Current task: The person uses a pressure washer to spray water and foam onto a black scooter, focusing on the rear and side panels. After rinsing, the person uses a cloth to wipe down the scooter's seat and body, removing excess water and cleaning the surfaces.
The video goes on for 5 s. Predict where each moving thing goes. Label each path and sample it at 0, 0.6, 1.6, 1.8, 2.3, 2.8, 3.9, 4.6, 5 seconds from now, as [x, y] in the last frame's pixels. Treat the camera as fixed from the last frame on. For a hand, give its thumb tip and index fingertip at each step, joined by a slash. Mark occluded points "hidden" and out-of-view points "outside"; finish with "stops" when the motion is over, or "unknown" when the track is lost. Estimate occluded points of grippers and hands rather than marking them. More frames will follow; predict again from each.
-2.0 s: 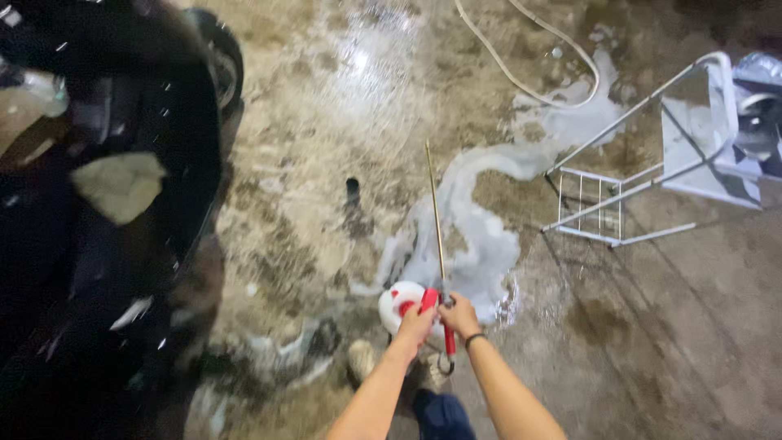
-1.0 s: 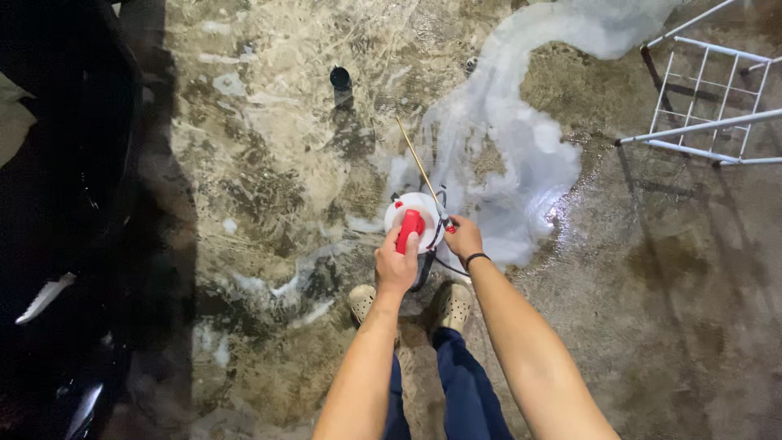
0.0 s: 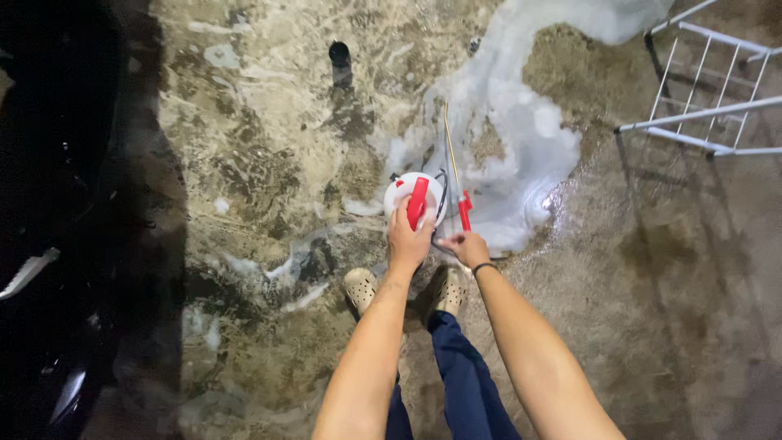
white pump sprayer with red handle: [413, 200] [415, 192] [406, 167] stops
brass spray wand with red grip: [457, 177] [331, 86] [331, 86] [331, 86] [331, 86] [331, 86] [331, 86] hidden hidden
olive green cloth: outside outside outside outside [98, 81] outside outside outside outside
left hand: [430, 217]/[409, 197] [426, 212]/[401, 192] outside outside [106, 219]/[126, 213] [2, 241]/[26, 230] outside outside outside
right hand: [443, 247]/[451, 240] [447, 176]/[446, 165] outside outside [0, 57]/outside outside outside outside outside

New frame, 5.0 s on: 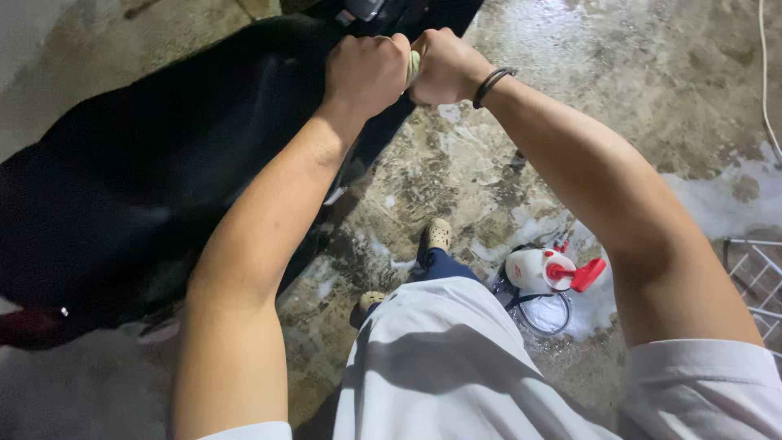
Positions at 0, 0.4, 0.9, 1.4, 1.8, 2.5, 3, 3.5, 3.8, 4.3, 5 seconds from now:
olive green cloth: [412, 66] [423, 95] [391, 72] [396, 68] [413, 62] [410, 83] [405, 142] [257, 148] [126, 132] [184, 245] [100, 220]
left hand: [394, 56]/[391, 57] [409, 60]/[424, 48] [401, 90]/[391, 92] [378, 71]/[376, 53] [399, 50]/[391, 52] [420, 117]/[388, 52] [376, 173]/[372, 162] [279, 234]/[264, 213] [223, 273]/[206, 256] [91, 301]/[81, 297] [98, 308]/[99, 303]
right hand: [423, 85]/[425, 81] [426, 98]/[420, 95] [402, 75]/[394, 44] [416, 77]/[419, 71] [422, 92]/[428, 88] [429, 112]/[421, 73] [385, 155]/[387, 141] [249, 152]/[258, 147] [124, 144]/[128, 129] [190, 232]/[163, 239] [116, 237]/[95, 224]

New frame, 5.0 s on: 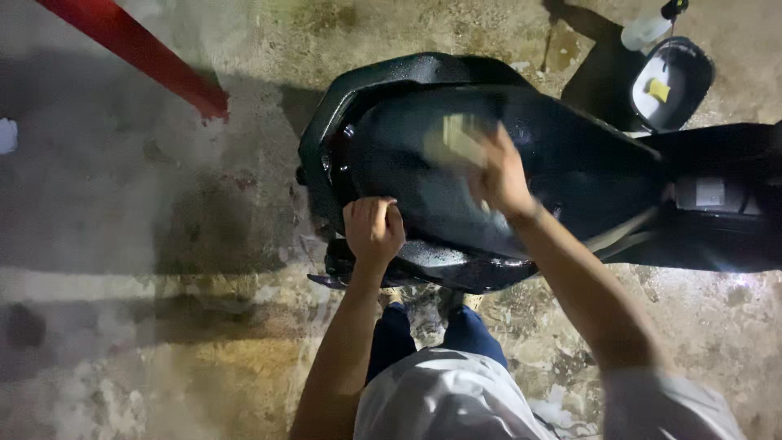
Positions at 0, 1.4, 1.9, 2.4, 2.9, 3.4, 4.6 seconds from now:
olive green cloth: [457, 143] [421, 193] [546, 211] [569, 196] [616, 175] [564, 145] [488, 80]
left hand: [390, 204]/[391, 199] [398, 188]/[395, 181] [419, 186]/[413, 177] [461, 186]/[461, 180] [483, 188]/[481, 184] [492, 184]/[487, 187] [495, 191]/[483, 199]
right hand: [452, 168]/[455, 145] [432, 219]/[440, 207] [547, 214]/[556, 199] [560, 203]/[577, 188] [605, 169]/[608, 165] [549, 156]/[558, 148] [500, 95]/[501, 72]

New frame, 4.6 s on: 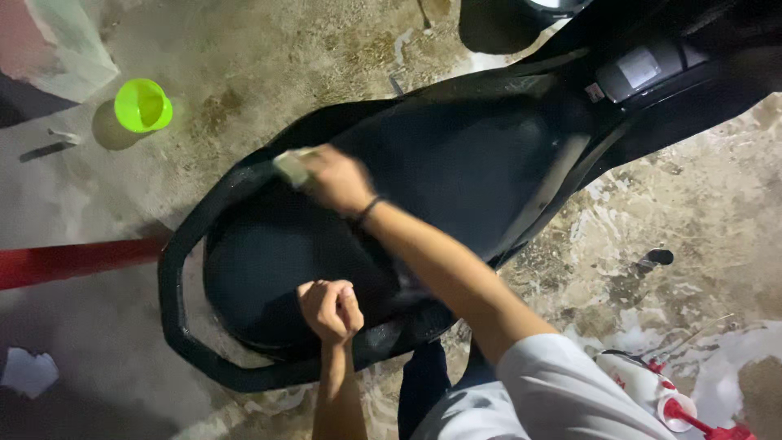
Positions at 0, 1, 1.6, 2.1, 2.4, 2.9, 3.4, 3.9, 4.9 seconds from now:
olive green cloth: [295, 167] [544, 73] [565, 89] [539, 85] [526, 83] [588, 192] [530, 218] [509, 256] [554, 200]
left hand: [347, 282]/[348, 288] [391, 168]/[382, 155] [393, 151]/[374, 149] [395, 153]/[372, 151] [398, 152]/[372, 146] [447, 152]/[427, 139] [504, 178]/[505, 151] [483, 158]/[482, 140] [500, 169]/[495, 154]
right hand: [316, 170]/[302, 152] [527, 76]/[533, 79] [557, 95]/[567, 88] [409, 95]/[425, 95] [521, 85]/[524, 90] [575, 188]/[585, 161] [541, 216]/[536, 194] [517, 253]/[509, 237] [572, 203]/[571, 186]

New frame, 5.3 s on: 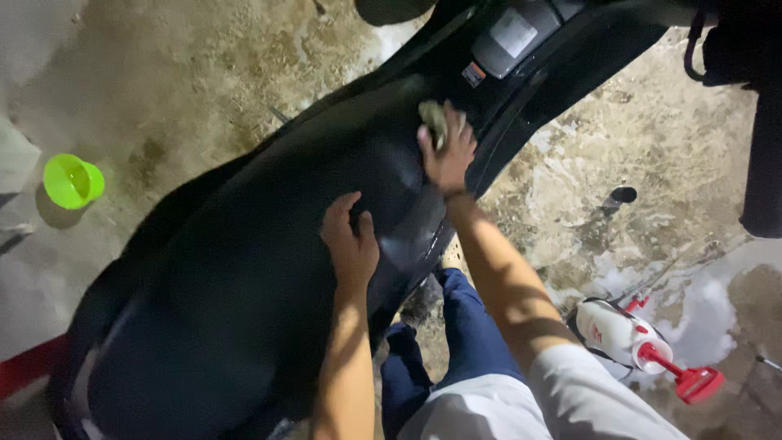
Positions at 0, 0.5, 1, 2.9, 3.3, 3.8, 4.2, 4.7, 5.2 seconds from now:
olive green cloth: [434, 123] [418, 269] [443, 231] [385, 135] [259, 248] [297, 152] [268, 279] [154, 280] [147, 315]
left hand: [363, 210]/[357, 192] [398, 205]/[395, 188] [401, 202]/[395, 187] [316, 309]/[305, 294] [305, 327]/[296, 317] [279, 372]/[267, 364] [280, 400]/[270, 392] [287, 415]/[276, 407] [260, 422]/[248, 412]
right hand: [421, 131]/[449, 104] [427, 279]/[424, 259] [462, 219]/[458, 205] [361, 167]/[361, 144] [267, 239]/[259, 230] [302, 167]/[295, 134] [294, 257]/[293, 256] [204, 299]/[182, 289] [187, 314]/[142, 316]

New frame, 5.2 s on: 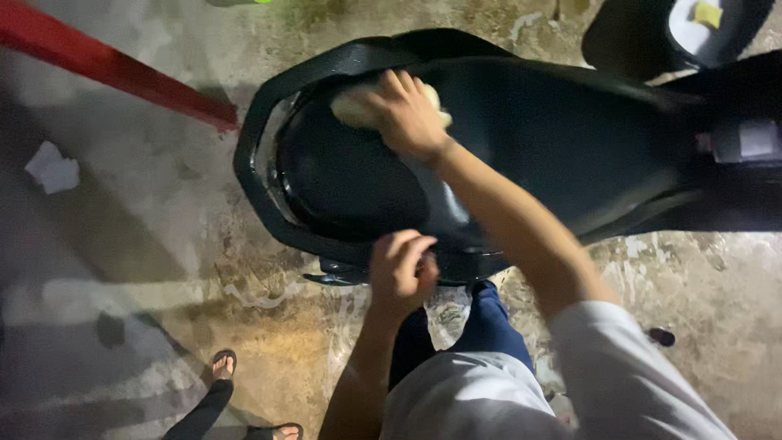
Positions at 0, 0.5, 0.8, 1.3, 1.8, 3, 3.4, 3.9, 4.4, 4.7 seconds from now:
olive green cloth: [367, 106] [581, 231] [544, 235] [611, 165] [702, 213] [566, 319] outside outside outside outside
left hand: [426, 257]/[428, 240] [444, 238]/[444, 221] [503, 229]/[509, 209] [483, 228]/[497, 191] [576, 253]/[602, 228] [575, 314]/[582, 267] outside outside outside outside
right hand: [389, 133]/[364, 103] [572, 245]/[575, 232] [550, 263]/[557, 251] [604, 189]/[618, 176] [681, 213]/[704, 202] [561, 328]/[571, 301] [624, 434]/[630, 419] outside outside outside

